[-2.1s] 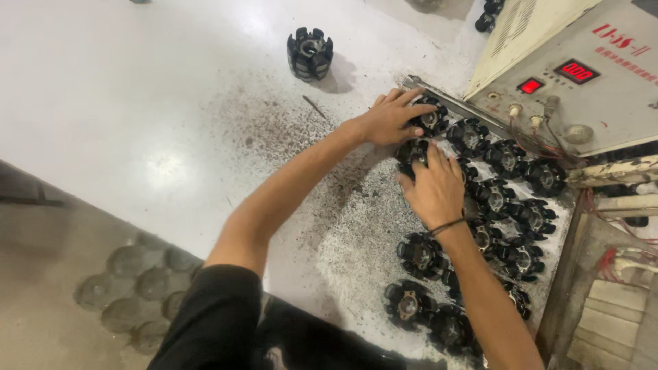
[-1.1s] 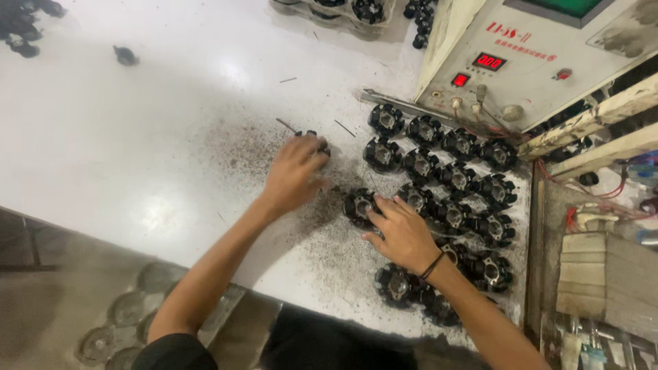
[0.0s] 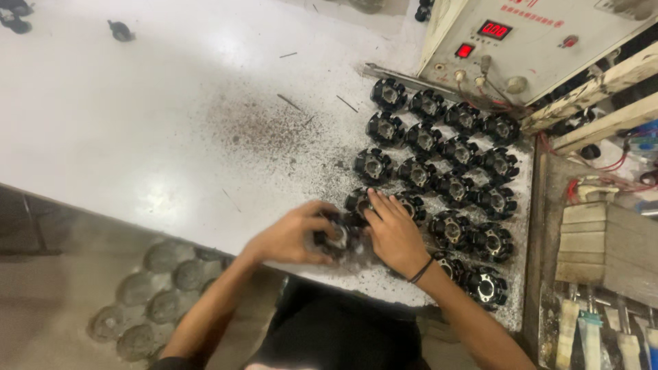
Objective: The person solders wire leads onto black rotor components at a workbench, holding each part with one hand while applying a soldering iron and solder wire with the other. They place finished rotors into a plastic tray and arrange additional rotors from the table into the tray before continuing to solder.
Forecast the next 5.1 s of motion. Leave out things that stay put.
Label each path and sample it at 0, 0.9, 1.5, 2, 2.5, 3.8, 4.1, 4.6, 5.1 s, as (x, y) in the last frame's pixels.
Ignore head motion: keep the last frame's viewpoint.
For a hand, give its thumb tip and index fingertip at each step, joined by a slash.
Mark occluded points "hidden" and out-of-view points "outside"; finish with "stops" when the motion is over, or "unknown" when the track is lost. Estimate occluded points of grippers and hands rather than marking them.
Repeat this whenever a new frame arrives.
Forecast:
black rotor: (362, 203) (365, 209) (373, 214) stops
black rotor: (331, 236) (362, 257) stops
thin silver solder wire: hidden hidden hidden (407, 360) outside (403, 348) (392, 316) (398, 322) (393, 317)
left hand: (326, 256)/(330, 233) (348, 231)/(356, 200) outside/(420, 347) (403, 368)/(411, 355) outside (374, 339)/(376, 340) (363, 313)/(361, 318) (362, 321)/(361, 326) (336, 316)/(332, 319)
right hand: (369, 227)/(368, 208) (383, 324)/(389, 312) (424, 326)/(427, 320) (421, 354)/(417, 343) outside/(450, 357) (430, 346)/(419, 358) (419, 327)/(425, 302) (447, 319)/(427, 316) (480, 321)/(458, 319)

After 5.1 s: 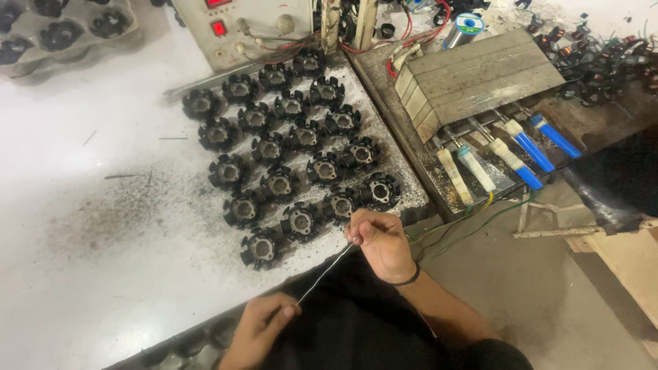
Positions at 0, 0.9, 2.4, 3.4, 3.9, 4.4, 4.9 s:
thin silver solder wire: (325, 272) hidden (434, 235) (372, 215) hidden hidden hidden
blue-handled soldering iron: (527, 144) (527, 144) (463, 238) (469, 256) (453, 239) (447, 232) (465, 208)
left hand: (292, 308)/(294, 313) (346, 281)/(354, 268) (422, 250)/(429, 246) (362, 230)/(364, 210) (372, 236)/(373, 219) (375, 239)/(375, 222) (343, 185)/(339, 170)
right hand: (371, 223)/(362, 234) (378, 269)/(379, 265) (449, 239)/(467, 228) (466, 261)/(460, 255) (449, 240)/(455, 232) (439, 234)/(446, 226) (468, 206)/(467, 201)

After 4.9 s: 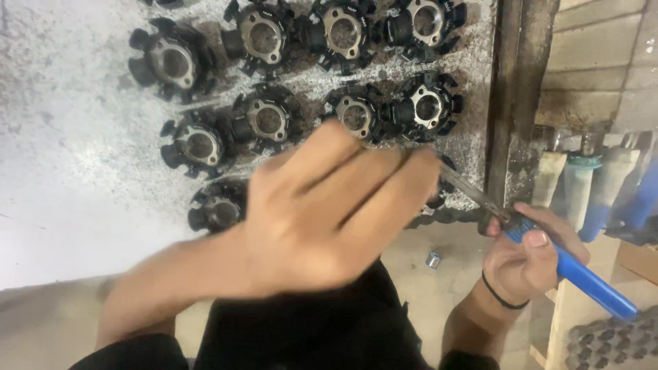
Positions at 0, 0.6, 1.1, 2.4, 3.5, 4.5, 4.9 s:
thin silver solder wire: hidden (291, 237) (299, 232) hidden (268, 196) (231, 134) (261, 173)
blue-handled soldering iron: (540, 242) (548, 208) (552, 194) (549, 224) (558, 150) (581, 87) (574, 46)
left hand: (392, 185)/(399, 163) (392, 149)/(401, 138) (397, 143)/(408, 134) (386, 150)/(395, 135) (384, 80)/(391, 65) outside outside
right hand: (542, 234)/(541, 215) (538, 195)/(538, 179) (527, 178)/(528, 159) (544, 208)/(546, 199) (552, 140)/(551, 131) (570, 74)/(559, 58) (556, 28)/(554, 18)

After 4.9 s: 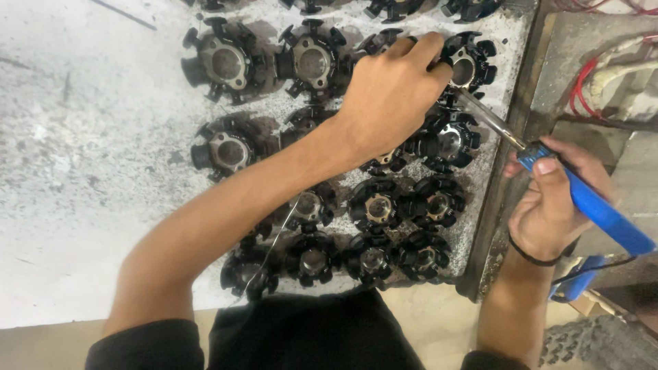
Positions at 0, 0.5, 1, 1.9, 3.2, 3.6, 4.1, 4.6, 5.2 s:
thin silver solder wire: (282, 228) (290, 229) (295, 208) (302, 176) (289, 185) (266, 215) (271, 215) (271, 210) (374, 165)
blue-handled soldering iron: (555, 175) (579, 132) (585, 92) (628, 6) (571, 22) (504, 145) (507, 136) (497, 129) (483, 223)
left hand: (417, 86)/(431, 77) (432, 86)/(451, 66) unknown
right hand: (546, 162)/(545, 149) (566, 127)/(568, 113) (573, 78)/(574, 58) outside (544, 1)/outside (490, 132)/(490, 114) (483, 117)/(485, 104) (471, 106)/(475, 96) (468, 213)/(472, 194)

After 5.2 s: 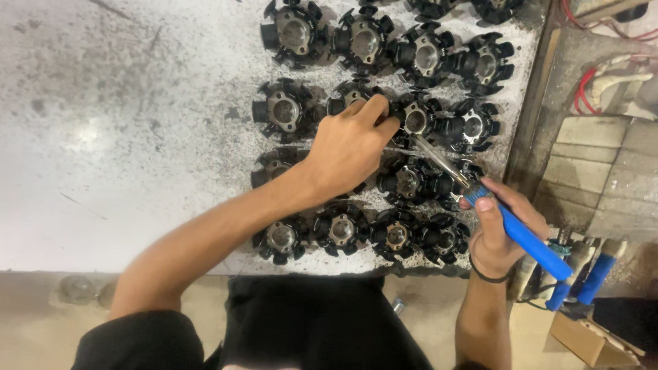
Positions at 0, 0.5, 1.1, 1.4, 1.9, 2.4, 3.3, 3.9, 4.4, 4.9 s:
thin silver solder wire: (401, 151) (407, 153) (386, 204) (385, 212) (383, 225) (381, 238) (294, 253) (238, 262) hidden hidden
blue-handled soldering iron: (499, 213) (504, 192) (479, 279) (479, 277) (496, 262) (461, 324) (463, 314) (430, 313) (463, 302) (450, 253)
left hand: (374, 140)/(391, 125) (383, 144)/(401, 125) (365, 200)/(381, 183) (371, 205)/(382, 195) (378, 201)/(393, 189) (356, 242)/(373, 231) (314, 236)/(325, 226) (323, 255)/(333, 241) (292, 269)/(303, 253) (320, 191)/(328, 180)
right hand: (485, 201)/(487, 187) (481, 172)/(486, 162) (471, 269)/(474, 249) (469, 269)/(473, 249) (478, 249)/(483, 236) (451, 316)/(456, 296) (460, 308)/(456, 283) (410, 302)/(421, 282) (445, 289)/(446, 269) (450, 254)/(450, 233)

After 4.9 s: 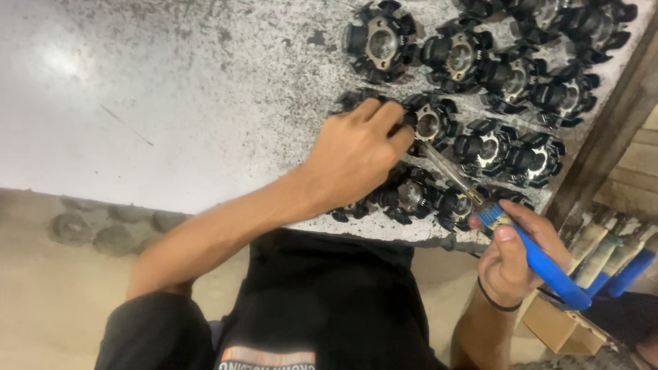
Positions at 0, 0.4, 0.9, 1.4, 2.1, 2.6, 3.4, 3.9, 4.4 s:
thin silver solder wire: hidden hidden hidden (261, 203) (279, 186) (296, 171) (304, 171) (305, 153) (306, 134)
blue-handled soldering iron: (509, 231) (525, 219) (564, 186) (556, 160) (578, 133) (614, 90) (624, 34) outside outside
left hand: (385, 149)/(397, 138) (397, 151)/(410, 137) (450, 94)/(469, 72) (423, 71)/(433, 61) (430, 71)/(452, 47) outside outside unknown
right hand: (512, 232)/(510, 212) (511, 208)/(516, 191) (566, 177)/(555, 161) (550, 147)/(550, 136) (574, 120)/(578, 108) (611, 80)/(609, 65) (624, 25)/(615, 11) outside outside

